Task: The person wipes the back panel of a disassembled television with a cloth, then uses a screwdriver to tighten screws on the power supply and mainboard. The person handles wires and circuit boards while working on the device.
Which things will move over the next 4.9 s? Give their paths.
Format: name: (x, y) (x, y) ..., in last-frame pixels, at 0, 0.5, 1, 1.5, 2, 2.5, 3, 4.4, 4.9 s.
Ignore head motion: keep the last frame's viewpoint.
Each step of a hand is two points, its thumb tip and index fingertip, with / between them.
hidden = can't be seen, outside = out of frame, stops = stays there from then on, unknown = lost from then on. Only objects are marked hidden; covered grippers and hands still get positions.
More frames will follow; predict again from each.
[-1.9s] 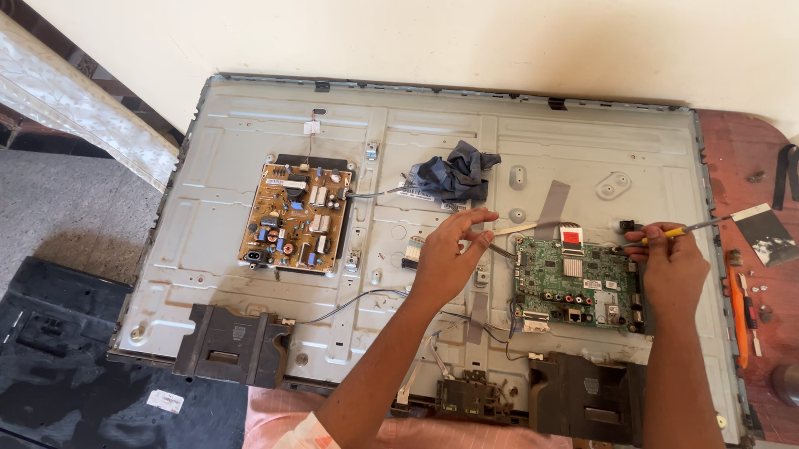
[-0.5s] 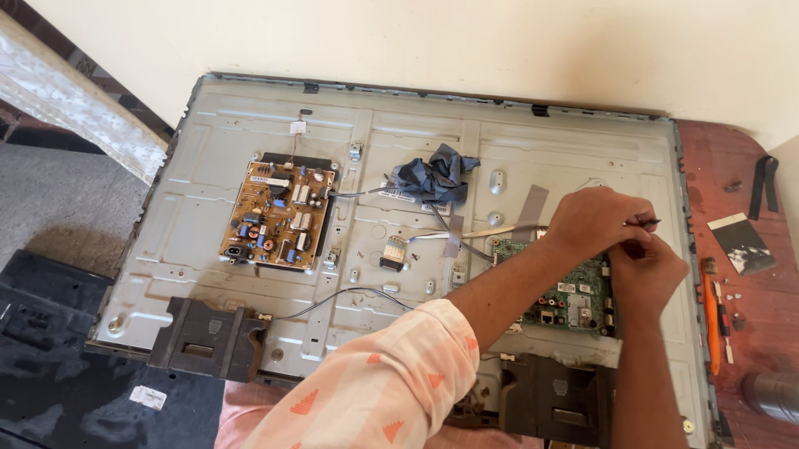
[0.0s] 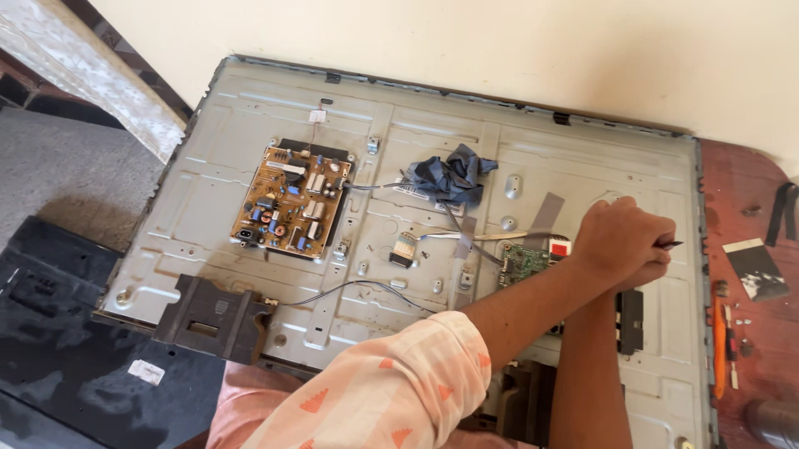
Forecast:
yellow-handled screwdriver: (662, 246) (650, 221) (661, 233) (657, 244) (655, 233) (651, 211) (715, 263) (733, 279) (733, 280)
left hand: (664, 254)/(658, 247) (666, 230)/(678, 228) (672, 244)/(663, 240) (628, 244)/(629, 203) (463, 201)/(461, 187) (380, 188)/(378, 171) (374, 205)/(375, 185) (376, 286)/(383, 290) (174, 255)/(181, 253)
right hand: (618, 223)/(625, 217) (607, 236)/(611, 223) (636, 244)/(639, 253) (640, 240)/(640, 232) (654, 216)/(641, 253) (638, 209)/(637, 239) (728, 256)/(713, 254) (723, 288)/(734, 285) (737, 300)/(746, 286)

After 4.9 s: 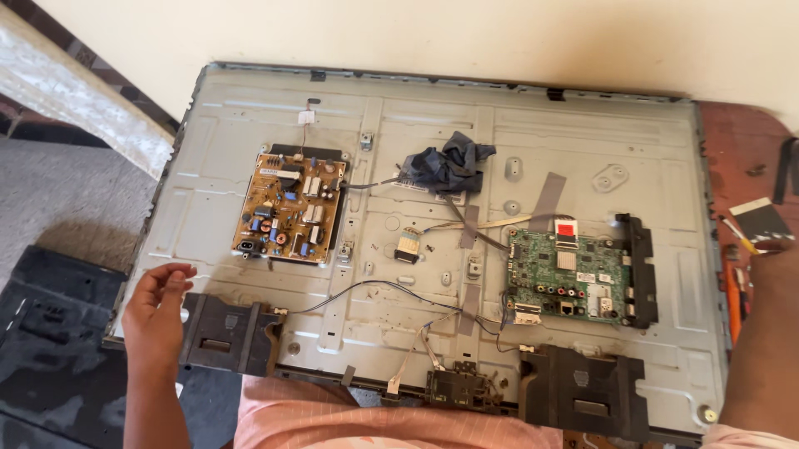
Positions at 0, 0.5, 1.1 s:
dark blue-grey cloth: (448, 166) (448, 166) (443, 142)
left hand: (182, 274)/(188, 270) (135, 320)/(108, 313) (145, 435)/(114, 435)

